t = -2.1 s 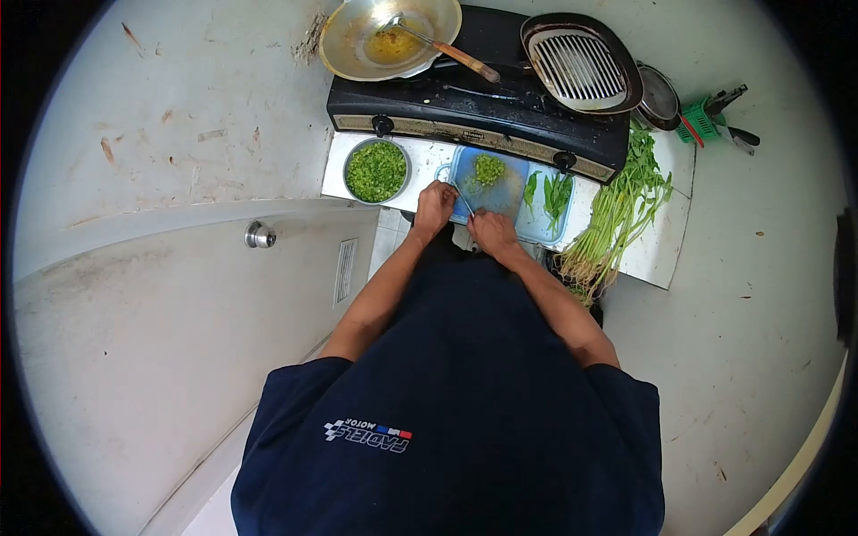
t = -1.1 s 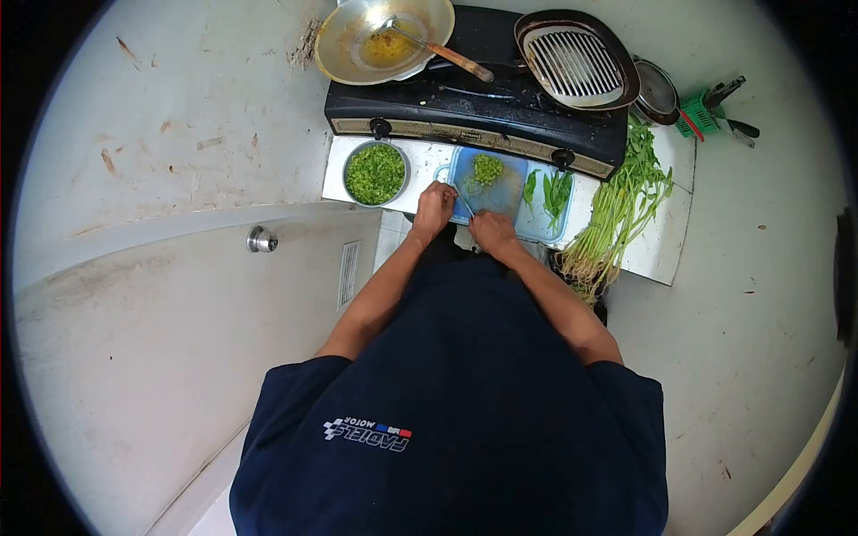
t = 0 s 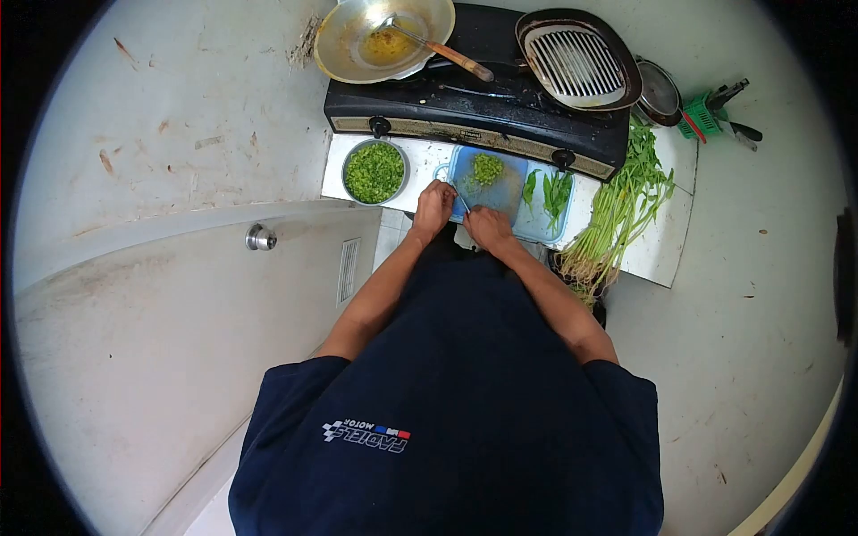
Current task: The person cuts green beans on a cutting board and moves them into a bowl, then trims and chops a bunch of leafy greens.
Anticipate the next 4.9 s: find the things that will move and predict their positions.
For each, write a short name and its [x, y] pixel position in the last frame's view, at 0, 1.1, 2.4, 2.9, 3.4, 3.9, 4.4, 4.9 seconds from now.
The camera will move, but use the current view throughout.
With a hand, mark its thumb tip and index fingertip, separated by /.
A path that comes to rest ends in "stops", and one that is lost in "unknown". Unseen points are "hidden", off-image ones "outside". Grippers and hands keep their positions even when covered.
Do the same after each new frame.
kitchen knife with red handle: [464, 202] [464, 203] [465, 201] [480, 190] [486, 199] [485, 202] stops
left hand: [450, 196]/[453, 193] [454, 196]/[456, 193] [445, 202]/[446, 201] [444, 179]/[445, 170] [459, 198]/[492, 192] [456, 184]/[487, 172] [455, 192]/[485, 183] [458, 180]/[486, 165]
right hand: [465, 215]/[475, 221] [470, 216]/[473, 221] [471, 216]/[483, 221] [477, 202]/[494, 210] [483, 214]/[500, 211] [480, 220]/[497, 223] [473, 220]/[490, 220] [474, 229]/[489, 232]

